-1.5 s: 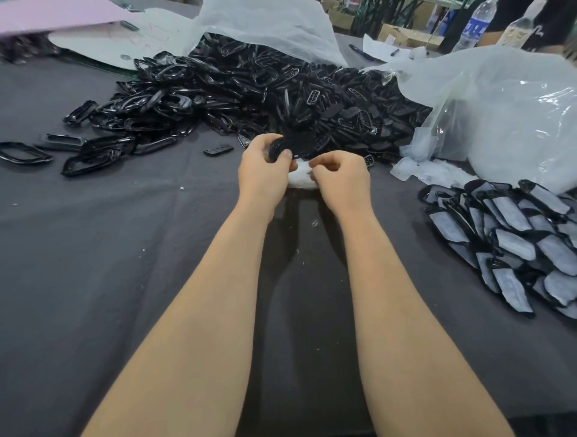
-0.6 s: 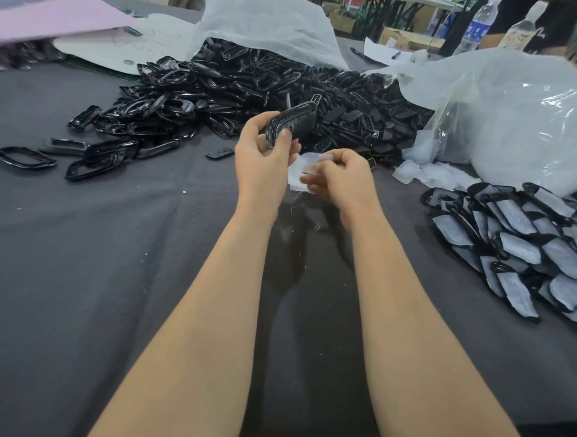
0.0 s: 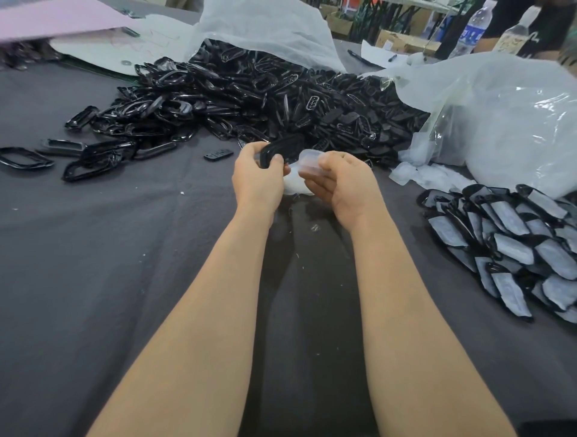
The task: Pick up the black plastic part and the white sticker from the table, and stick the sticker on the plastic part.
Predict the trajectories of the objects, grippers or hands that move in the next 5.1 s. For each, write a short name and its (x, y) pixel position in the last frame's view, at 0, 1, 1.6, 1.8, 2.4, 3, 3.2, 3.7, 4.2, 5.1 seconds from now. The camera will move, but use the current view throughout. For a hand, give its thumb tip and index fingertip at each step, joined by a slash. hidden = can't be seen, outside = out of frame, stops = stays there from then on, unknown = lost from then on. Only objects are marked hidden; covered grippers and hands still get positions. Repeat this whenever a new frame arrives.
black oval plastic part: (282, 150) (286, 145) (298, 147) (306, 147) (306, 148) (306, 150) (305, 149) (305, 151) (303, 154) (300, 156)
translucent white sticker: (312, 162) (327, 155) (307, 142) (312, 145) (309, 148) (307, 150) (306, 149) (306, 151) (304, 154) (301, 156)
left hand: (276, 156)/(272, 143) (276, 151)/(280, 128) (284, 153)/(290, 134) (296, 152)/(301, 134) (291, 151)/(298, 131) (293, 154)/(292, 138) (292, 155)/(290, 141) (292, 155)/(291, 140) (290, 157)/(289, 148) (297, 160)/(297, 153)
right hand: (320, 161)/(317, 157) (327, 152)/(327, 135) (319, 141)/(321, 140) (323, 145)/(326, 143) (324, 149)/(323, 147) (320, 151)/(327, 147) (318, 151)/(327, 140) (319, 149)/(321, 144) (316, 149)/(318, 144) (315, 152)/(314, 147)

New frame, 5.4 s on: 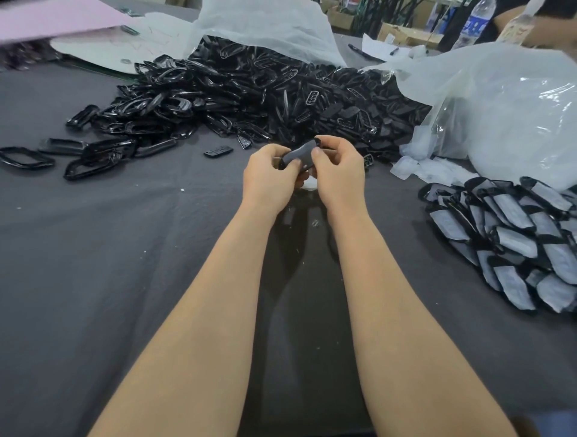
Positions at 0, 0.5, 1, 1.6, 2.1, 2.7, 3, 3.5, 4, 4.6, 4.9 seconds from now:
left hand: (296, 161)/(300, 155) (296, 160)/(297, 154) (301, 153)/(300, 148) (288, 148)/(293, 143) (298, 155)/(304, 147) (297, 151)/(299, 154) (299, 154)/(303, 156) (297, 152)/(301, 152) (294, 154)/(303, 147) (286, 152)/(290, 143) (290, 158)/(287, 143)
right hand: (316, 150)/(313, 139) (314, 152)/(320, 144) (314, 148)/(317, 142) (310, 144)/(307, 142) (316, 145)/(322, 143) (312, 151)/(314, 151) (310, 147)/(311, 146) (306, 151)/(308, 147) (305, 153)/(312, 145) (309, 154)/(307, 161) (309, 157)/(307, 160)

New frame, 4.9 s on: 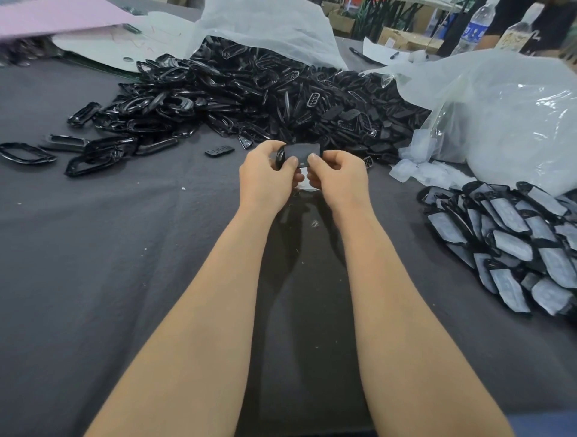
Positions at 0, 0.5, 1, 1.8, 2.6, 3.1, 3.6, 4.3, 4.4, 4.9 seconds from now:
left hand: (291, 158)/(287, 143) (284, 161)/(284, 143) (288, 162)/(299, 146) (290, 155)/(289, 141) (284, 153)/(284, 140) (295, 149)/(298, 140) (295, 149)/(299, 140) (296, 154)/(294, 139) (293, 154)/(292, 139) (300, 157)/(301, 142)
right hand: (309, 158)/(307, 160) (318, 160)/(314, 154) (312, 163)/(311, 157) (314, 158)/(312, 158) (331, 148)/(328, 145) (315, 147)/(319, 143) (320, 146)/(319, 145) (319, 154)/(317, 155) (318, 153)/(316, 154) (326, 153)/(323, 153)

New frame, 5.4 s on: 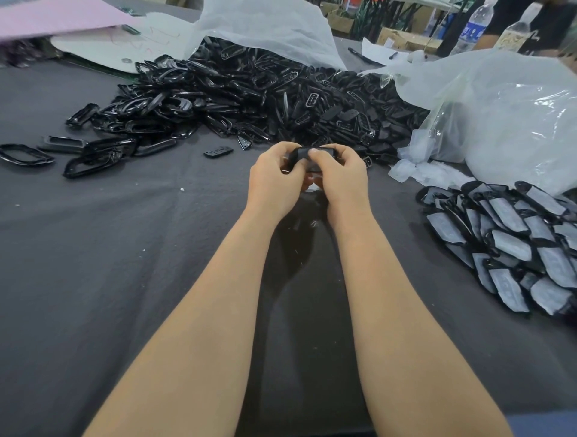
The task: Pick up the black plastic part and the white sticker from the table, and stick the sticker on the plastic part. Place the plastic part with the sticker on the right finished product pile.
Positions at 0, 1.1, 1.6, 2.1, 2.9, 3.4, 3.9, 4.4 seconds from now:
black oval plastic part: (311, 159) (300, 155) (327, 150) (495, 187) (497, 233) stops
translucent white sticker: (311, 158) (302, 155) (330, 150) (500, 188) (498, 234) stops
black oval plastic part: hidden hidden hidden hidden hidden (241, 138) (264, 132) (273, 146)
left hand: (300, 161)/(306, 151) (287, 162)/(292, 146) (311, 155)/(313, 144) (477, 182)/(475, 167) (313, 141)/(316, 127) (201, 133)/(206, 121) (241, 131)/(249, 123) (266, 144)/(268, 134)
right hand: (312, 154)/(315, 150) (315, 164)/(310, 157) (338, 162)/(340, 154) (527, 195)/(526, 189) (353, 147)/(350, 146) (247, 154)/(243, 142) (290, 130)/(282, 122) (334, 139)/(332, 133)

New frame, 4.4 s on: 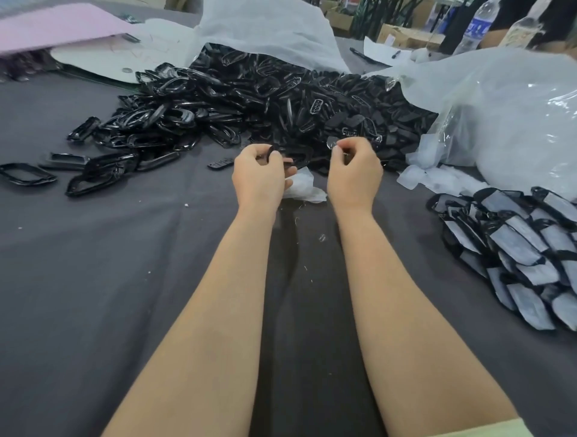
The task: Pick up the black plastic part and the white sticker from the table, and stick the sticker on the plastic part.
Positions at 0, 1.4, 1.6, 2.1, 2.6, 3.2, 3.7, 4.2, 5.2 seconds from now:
black oval plastic part: (278, 157) (308, 161) (309, 161) (314, 161) (313, 162) (316, 164) (310, 165) stops
left hand: (270, 155)/(273, 145) (295, 156)/(293, 155) (297, 156)/(294, 157) (304, 155)/(301, 155) (293, 158)/(302, 161) (309, 159)/(308, 161) (297, 159)/(300, 163) stops
right hand: (341, 147)/(338, 142) (318, 159)/(325, 152) (320, 159)/(324, 154) (326, 156)/(331, 154) (327, 157)/(327, 152) (331, 158)/(334, 153) (321, 166)/(327, 159) (323, 163)/(324, 157) (322, 164)/(320, 159)

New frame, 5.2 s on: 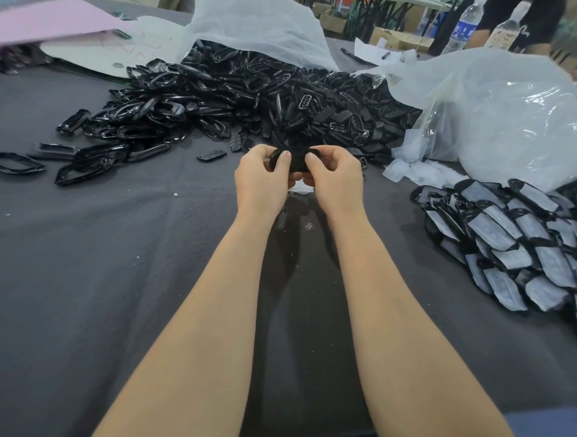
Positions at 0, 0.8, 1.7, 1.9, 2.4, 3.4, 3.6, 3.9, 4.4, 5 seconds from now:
black oval plastic part: (295, 159) (248, 141) (264, 143) (272, 143) (292, 148) (304, 148) (302, 150) stops
translucent white sticker: hidden (286, 173) (320, 140) (330, 128) (301, 148) (306, 148) (304, 149) stops
left hand: (282, 152)/(287, 156) (237, 143)/(238, 141) (250, 142)/(253, 141) (257, 143)/(260, 140) (281, 145)/(285, 136) (295, 147)/(292, 141) (295, 150)/(291, 145) (297, 150)/(292, 148) (295, 151)/(288, 145) (293, 154)/(288, 149)
right hand: (310, 157)/(308, 151) (290, 172)/(292, 158) (329, 145)/(321, 146) (342, 139)/(341, 135) (314, 146)/(311, 147) (320, 144)/(333, 134) (315, 149)/(310, 148) (315, 150)/(312, 146) (307, 156)/(309, 150) (314, 153)/(309, 151)

